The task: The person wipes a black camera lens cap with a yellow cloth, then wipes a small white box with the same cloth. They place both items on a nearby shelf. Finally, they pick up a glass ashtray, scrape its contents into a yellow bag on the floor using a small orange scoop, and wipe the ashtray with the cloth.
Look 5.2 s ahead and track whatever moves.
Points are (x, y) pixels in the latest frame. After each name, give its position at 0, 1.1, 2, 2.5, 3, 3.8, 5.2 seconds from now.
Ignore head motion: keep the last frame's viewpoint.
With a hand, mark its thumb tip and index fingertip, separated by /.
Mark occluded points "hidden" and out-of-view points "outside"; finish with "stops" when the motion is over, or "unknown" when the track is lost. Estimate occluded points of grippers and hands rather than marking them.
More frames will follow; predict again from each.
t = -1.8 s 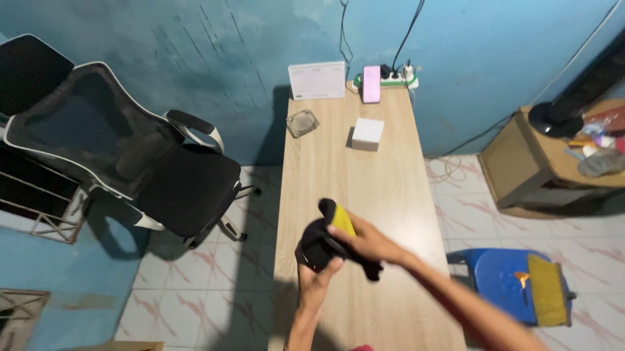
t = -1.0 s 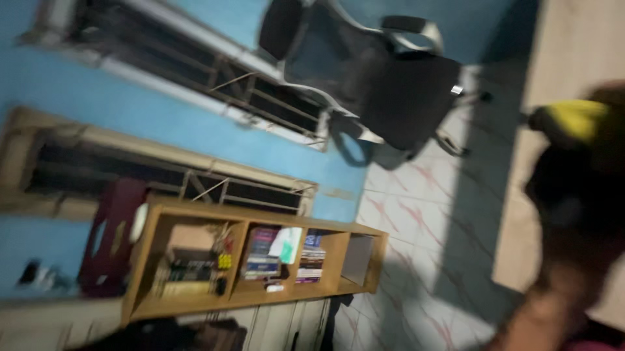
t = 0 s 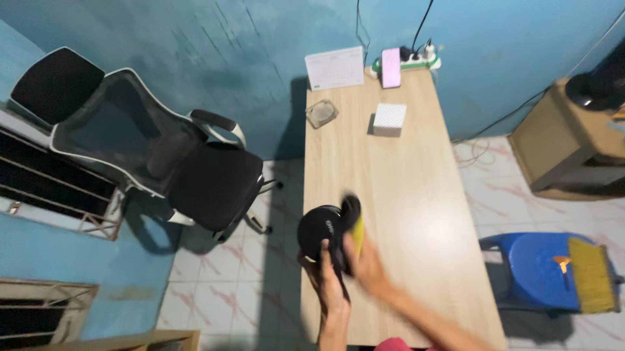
round black Casio case (lens cap): (320, 232) (334, 236) (252, 346) outside outside outside (112, 317)
yellow cloth with black trim: (354, 230) (372, 241) (321, 273) outside outside outside outside
left hand: (325, 243)/(307, 238) (344, 247)/(319, 241) (257, 350)/(248, 350) outside outside outside (144, 333)/(137, 325)
right hand: (348, 237)/(348, 218) (367, 253)/(359, 249) (309, 265)/(305, 262) outside outside outside (174, 348)/outside

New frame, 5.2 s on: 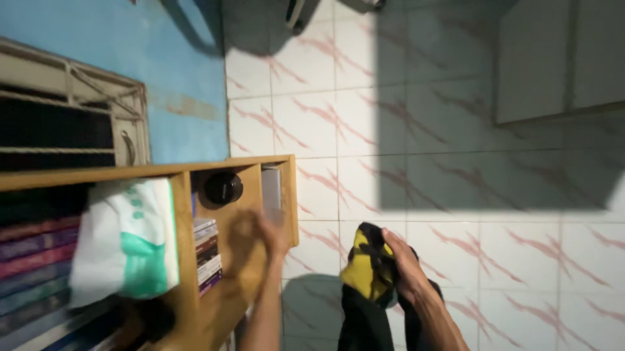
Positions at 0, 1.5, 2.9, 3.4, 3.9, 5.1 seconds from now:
yellow cloth with black trim: (369, 266) outside outside outside outside outside
left hand: (282, 206)/(264, 197) outside outside outside outside outside
right hand: (383, 230)/(369, 233) outside outside outside outside outside

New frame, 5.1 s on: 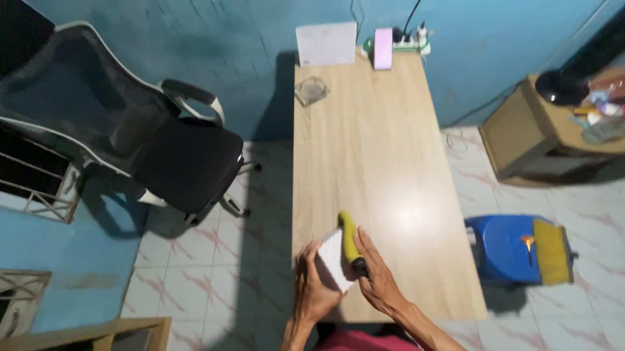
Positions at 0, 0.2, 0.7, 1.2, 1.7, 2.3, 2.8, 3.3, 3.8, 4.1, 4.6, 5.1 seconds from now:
yellow cloth with black trim: (351, 243) (329, 272) (332, 272) (344, 261) (358, 244) (341, 242) (345, 235) (354, 226) (357, 226) (342, 231) (355, 224) (342, 222)
small white patterned box: (334, 260) (341, 240) (338, 236) (343, 226) (334, 260) (323, 268) (321, 269) (331, 267) (335, 264) (318, 252) (327, 249) (321, 248)
left hand: (346, 281)/(317, 244) (337, 276)/(311, 238) (341, 277)/(315, 237) (343, 267)/(317, 232) (339, 275)/(312, 236) (312, 264)/(319, 246) (306, 267)/(315, 249) (314, 268)/(319, 247) (320, 260)/(324, 245) (312, 251)/(313, 237) (316, 252)/(311, 237) (307, 255)/(309, 248)
right hand: (369, 277)/(356, 236) (330, 317)/(315, 274) (331, 313)/(321, 273) (342, 301)/(330, 266) (366, 268)/(364, 241) (354, 270)/(351, 244) (351, 261)/(345, 237) (360, 243)/(356, 227) (363, 240)/(358, 222) (351, 261)/(344, 237) (362, 245)/(352, 242) (351, 252)/(337, 222)

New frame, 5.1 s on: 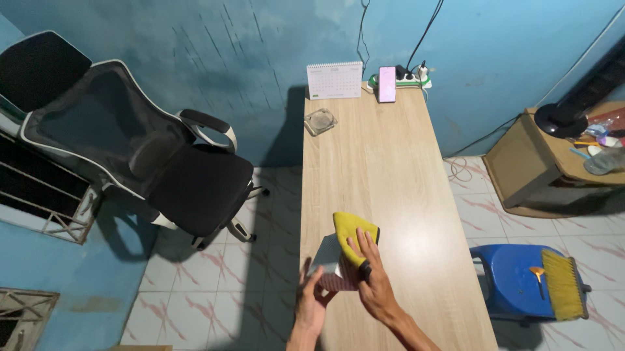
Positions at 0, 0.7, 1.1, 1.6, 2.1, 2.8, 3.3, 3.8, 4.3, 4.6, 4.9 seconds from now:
yellow cloth with black trim: (354, 240) (353, 246) (360, 224) (359, 251) (355, 262) (362, 243) (364, 250) (377, 262) (354, 245) (351, 269) (356, 243)
small white patterned box: (333, 265) (320, 251) (332, 254) (326, 246) (330, 248) (339, 273) (340, 275) (342, 275) (340, 284) (318, 266) (334, 276)
left hand: (318, 273)/(320, 267) (317, 266)/(301, 253) (325, 269)/(308, 252) (332, 264)/(314, 245) (349, 275)/(315, 247) (351, 290)/(328, 253) (350, 291)/(333, 251) (336, 281)/(319, 249) (319, 276)/(320, 254) (299, 268)/(312, 259) (314, 270)/(321, 258)
right hand: (362, 271)/(349, 239) (349, 276)/(350, 270) (362, 248)/(356, 253) (356, 288)/(351, 250) (347, 296)/(339, 264) (360, 259)/(351, 232) (363, 269)/(357, 239) (390, 254)/(373, 267) (362, 255)/(352, 232) (355, 290)/(349, 259) (358, 260)/(351, 237)

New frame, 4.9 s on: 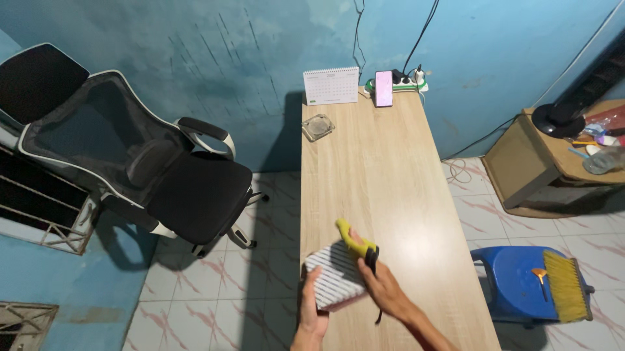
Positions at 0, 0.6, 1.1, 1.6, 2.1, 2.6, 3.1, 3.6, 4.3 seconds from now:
yellow cloth with black trim: (357, 244) (356, 255) (360, 258) (333, 270) (362, 270) (352, 242) (354, 246) (361, 243) (353, 246)
small white patterned box: (335, 276) (325, 267) (334, 281) (331, 247) (324, 283) (332, 270) (329, 269) (327, 251) (338, 281)
left hand: (315, 270)/(322, 258) (311, 265)/(301, 246) (350, 292)/(324, 248) (337, 283)/(303, 248) (313, 288)/(291, 252) (312, 272)/(307, 255) (309, 273)/(302, 258) (330, 274)/(320, 262) (336, 290)/(316, 254)
right hand: (359, 261)/(352, 238) (360, 280)/(356, 255) (353, 295)/(342, 252) (332, 310)/(315, 275) (368, 254)/(348, 266) (357, 254)/(348, 234) (361, 256)/(353, 240) (356, 258)/(361, 234) (386, 257)/(352, 228)

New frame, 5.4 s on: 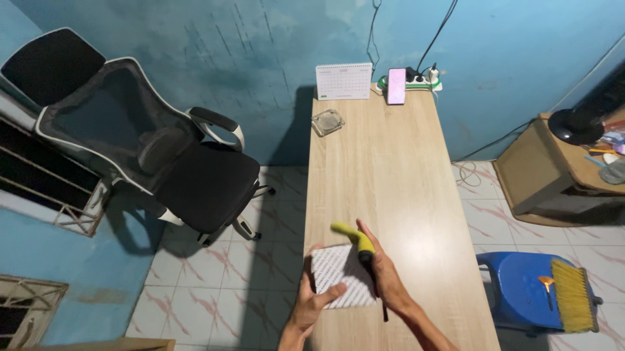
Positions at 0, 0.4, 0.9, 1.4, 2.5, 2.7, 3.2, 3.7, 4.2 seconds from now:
yellow cloth with black trim: (356, 242) (364, 239) (351, 254) (358, 252) (361, 263) (361, 244) (357, 245) (360, 259) (370, 256)
small white patterned box: (342, 276) (331, 256) (319, 256) (326, 254) (324, 260) (336, 263) (318, 255) (327, 270) (345, 272)
left hand: (343, 284)/(322, 248) (337, 272)/(316, 254) (323, 264)/(309, 245) (327, 260)/(318, 241) (318, 265)/(332, 257) (336, 269)/(317, 248) (317, 274)/(301, 256) (324, 272)/(313, 252) (325, 276)/(322, 256)
right hand: (379, 256)/(363, 224) (367, 253)/(367, 227) (359, 276)/(363, 244) (368, 269)/(364, 237) (353, 284)/(353, 249) (362, 263)/(364, 239) (348, 276)/(329, 250) (357, 275)/(338, 246) (374, 249)/(361, 244)

